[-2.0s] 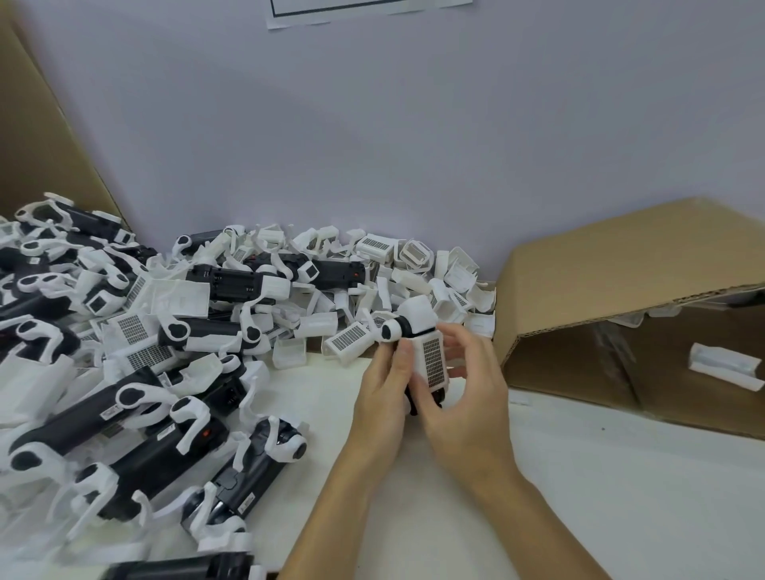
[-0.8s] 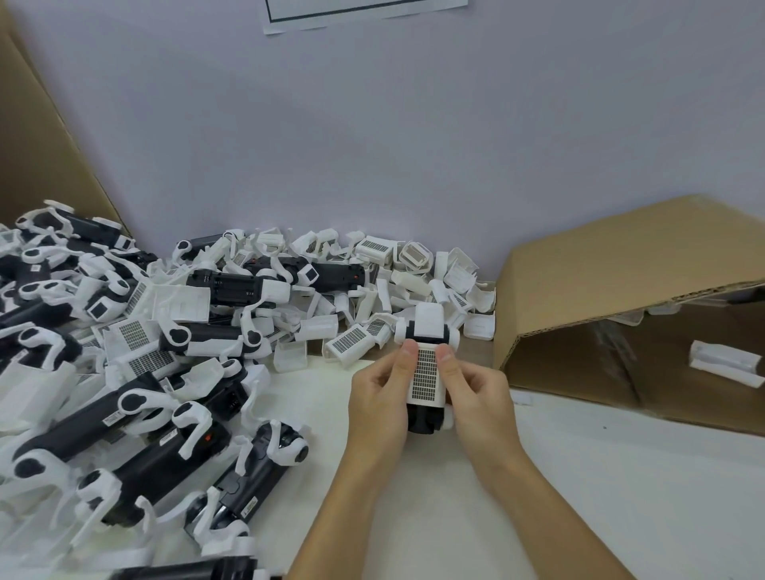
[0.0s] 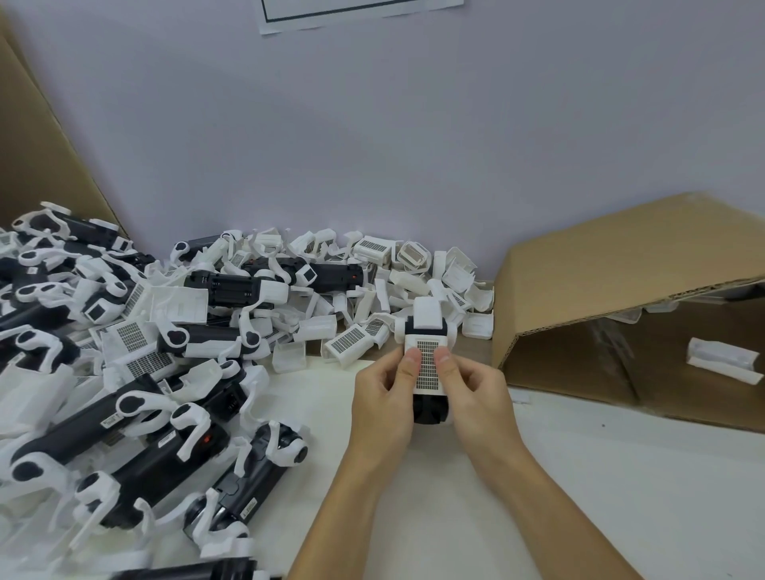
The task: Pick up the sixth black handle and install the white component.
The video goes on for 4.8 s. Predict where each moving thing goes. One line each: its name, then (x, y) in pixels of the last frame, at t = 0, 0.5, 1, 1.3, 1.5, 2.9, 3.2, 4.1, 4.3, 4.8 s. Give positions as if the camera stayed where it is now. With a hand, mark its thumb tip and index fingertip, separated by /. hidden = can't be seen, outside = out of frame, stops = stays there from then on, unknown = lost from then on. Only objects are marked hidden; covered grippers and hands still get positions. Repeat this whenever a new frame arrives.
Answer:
black handle with white legs: (428, 362) (425, 355) (423, 360) (399, 339) (422, 336) (397, 353) (440, 333) (417, 357) (444, 315) hidden
white grille cover: (427, 365) (425, 355) (425, 365) (402, 337) (426, 329) (387, 350) (442, 324) (427, 340) hidden hidden
left hand: (412, 348)/(439, 354) (419, 353)/(433, 336) (421, 345)/(431, 340) (371, 329)/(404, 331) (375, 336)/(406, 355) (376, 332)/(398, 347) (366, 337)/(373, 342) (359, 325)/(366, 320) (329, 339)/(356, 330) (353, 354)/(372, 347)
right hand: (437, 346)/(411, 361) (432, 355)/(414, 347) (435, 345)/(414, 352) (391, 385)/(414, 333) (435, 346)/(444, 335) (404, 383)/(397, 344) (457, 344)/(465, 328) (442, 348)/(427, 372) (473, 302)/(450, 316) (485, 340)/(465, 331)

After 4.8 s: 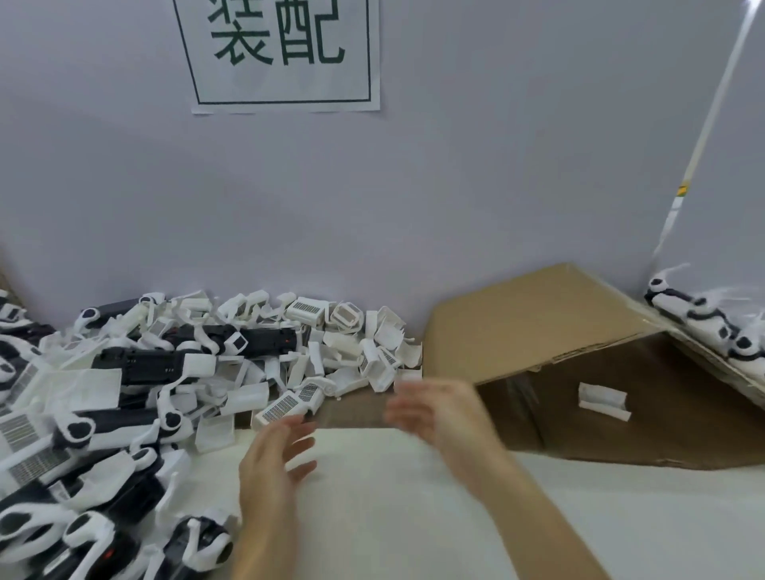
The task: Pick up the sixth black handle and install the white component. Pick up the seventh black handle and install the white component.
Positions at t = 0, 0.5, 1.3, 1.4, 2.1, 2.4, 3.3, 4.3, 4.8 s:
black handle with white legs: (152, 366) (152, 366) (163, 366) (175, 368) (322, 421) (344, 412) (368, 409) (398, 415) (308, 424)
left hand: (285, 427)/(305, 418) (312, 435)/(324, 425) (147, 369)/(162, 353) (159, 376)/(168, 346) (342, 402)/(347, 415) (337, 406)/(357, 408) (366, 404)/(375, 401) (386, 430)/(392, 412) (308, 385)/(323, 397)
right hand: (412, 404)/(393, 396) (385, 459)/(358, 462) (384, 458)/(358, 458) (385, 458)/(358, 459) (382, 467)/(358, 424) (360, 466)/(361, 412) (350, 452)/(360, 418) (385, 410)/(404, 385) (385, 425)/(374, 409)

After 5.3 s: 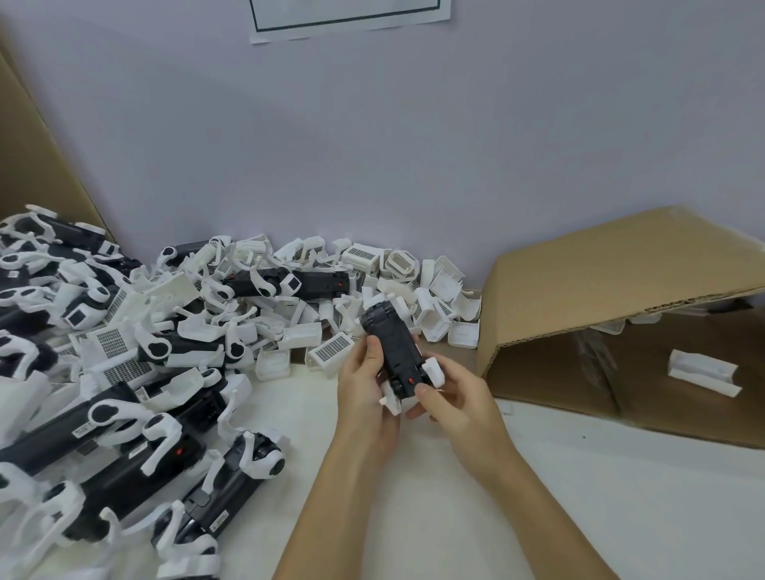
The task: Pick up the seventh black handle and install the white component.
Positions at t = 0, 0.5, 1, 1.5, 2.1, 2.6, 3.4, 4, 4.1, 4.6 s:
black handle with white legs: (396, 349) (415, 350) (415, 349) (415, 349) (411, 349) (412, 350) (412, 348) (413, 345) (414, 338) (403, 345)
left hand: (379, 336)/(400, 335) (402, 336)/(405, 328) (398, 336)/(401, 328) (397, 337)/(401, 329) (393, 337)/(402, 330) (397, 336)/(407, 329) (397, 336)/(407, 328) (396, 338)/(406, 336) (393, 340)/(411, 342) (385, 330)/(422, 345)
right hand: (413, 385)/(403, 360) (420, 382)/(410, 363) (426, 384)/(413, 363) (428, 391)/(408, 365) (421, 383)/(409, 356) (422, 384)/(411, 361) (425, 386)/(407, 359) (423, 374)/(422, 345) (424, 372)/(427, 338) (428, 385)/(410, 349)

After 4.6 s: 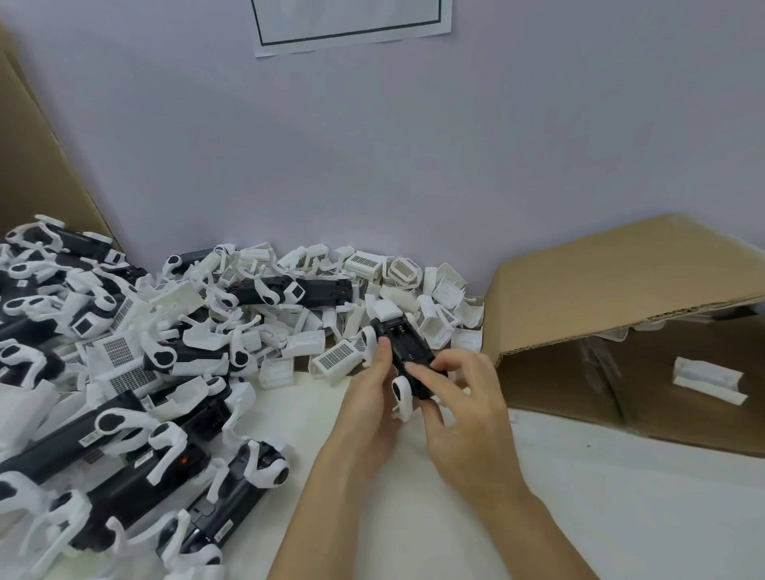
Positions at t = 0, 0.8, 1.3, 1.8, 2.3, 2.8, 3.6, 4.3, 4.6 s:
black handle with white legs: (406, 353) (375, 357) (390, 358) (369, 352) (359, 354) (360, 354) (384, 357) (420, 358) (424, 366)
white grille cover: hidden hidden hidden (438, 381) (428, 402) (427, 406) (436, 393) (425, 363) (423, 372)
left hand: (389, 338)/(425, 353) (365, 342)/(386, 351) (386, 341)/(405, 351) (362, 341)/(380, 349) (351, 344)/(366, 352) (353, 343)/(370, 354) (383, 347)/(397, 353) (428, 354)/(431, 338) (427, 363)/(441, 346)
right hand: (431, 393)/(413, 358) (434, 356)/(425, 333) (439, 329)/(437, 345) (458, 394)/(437, 377) (407, 406)/(422, 366) (440, 414)/(419, 372) (430, 401)/(425, 368) (415, 384)/(435, 341) (438, 364)/(432, 343)

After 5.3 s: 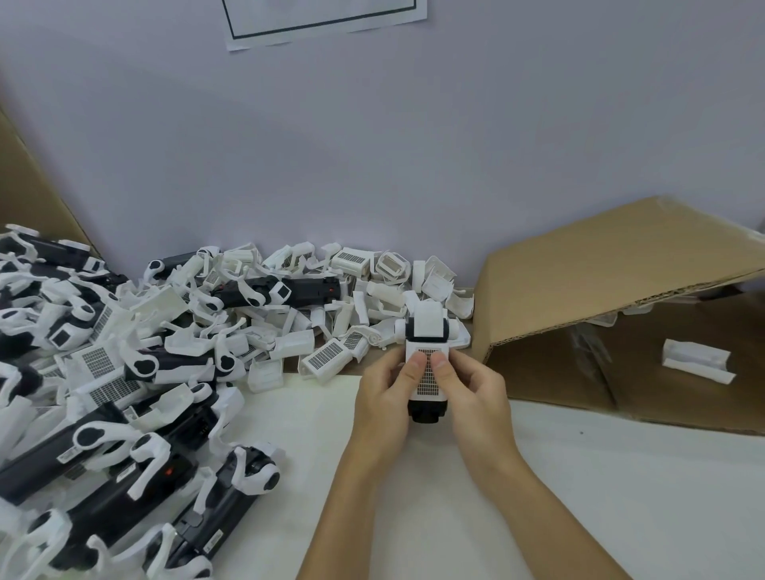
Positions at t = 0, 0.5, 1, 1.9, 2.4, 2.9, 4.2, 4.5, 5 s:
black handle with white legs: (427, 364) (425, 366) (418, 354) (382, 334) (412, 338) (398, 353) (412, 353) (404, 337) (383, 360)
white grille cover: (427, 372) (425, 372) (418, 355) (382, 330) (412, 331) (403, 345) hidden (408, 326) (381, 351)
left hand: (420, 353)/(438, 352) (413, 338)/(434, 369) (406, 350)/(428, 350) (375, 334)/(397, 338) (345, 336)/(367, 369) (355, 331)/(365, 327) (342, 330)/(366, 321) (325, 331)/(345, 336) (340, 325)/(360, 336)
right hand: (433, 353)/(416, 343) (433, 345)/(410, 356) (430, 350)/(408, 349) (394, 378)/(415, 335) (418, 359)/(439, 330) (435, 351)/(429, 346) (448, 352)/(417, 367) (424, 359)/(427, 339) (385, 400)/(396, 350)

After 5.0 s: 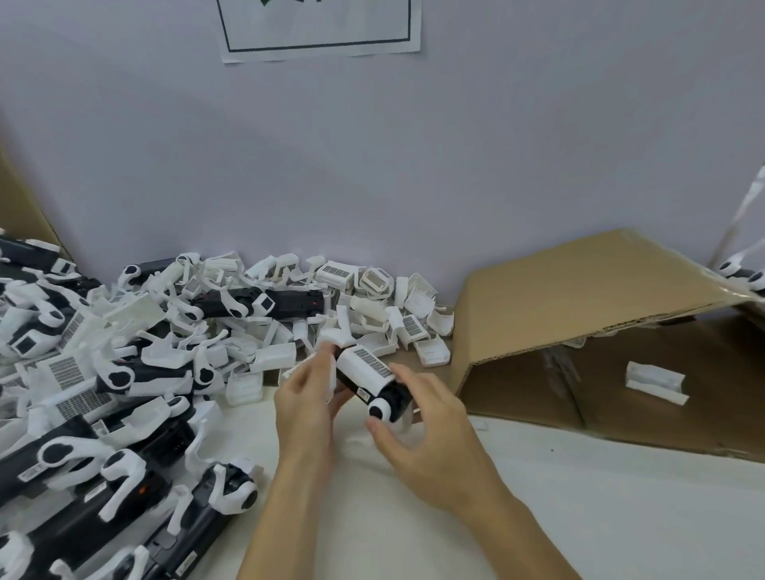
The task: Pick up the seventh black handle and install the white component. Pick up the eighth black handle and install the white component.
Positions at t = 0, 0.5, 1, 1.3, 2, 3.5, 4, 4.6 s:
black handle with white legs: (367, 377) (581, 202) hidden hidden hidden hidden hidden hidden
black handle with white legs: (283, 304) (283, 304) (283, 304) (283, 304) (287, 301) (437, 347) (432, 354) (368, 379)
left hand: (325, 341)/(345, 352) (294, 374)/(302, 360) (331, 381)/(344, 373) (346, 388)/(353, 378) (291, 310)/(292, 297) (401, 352)/(449, 324) (360, 396)/(383, 378) (357, 357)/(372, 360)
right hand: (369, 417)/(380, 368) (602, 217)/(545, 223) (406, 411)/(390, 397) (411, 412)/(389, 400) (406, 411)/(384, 402) (461, 360)/(421, 362) (411, 381)/(412, 373) (354, 431)/(391, 358)

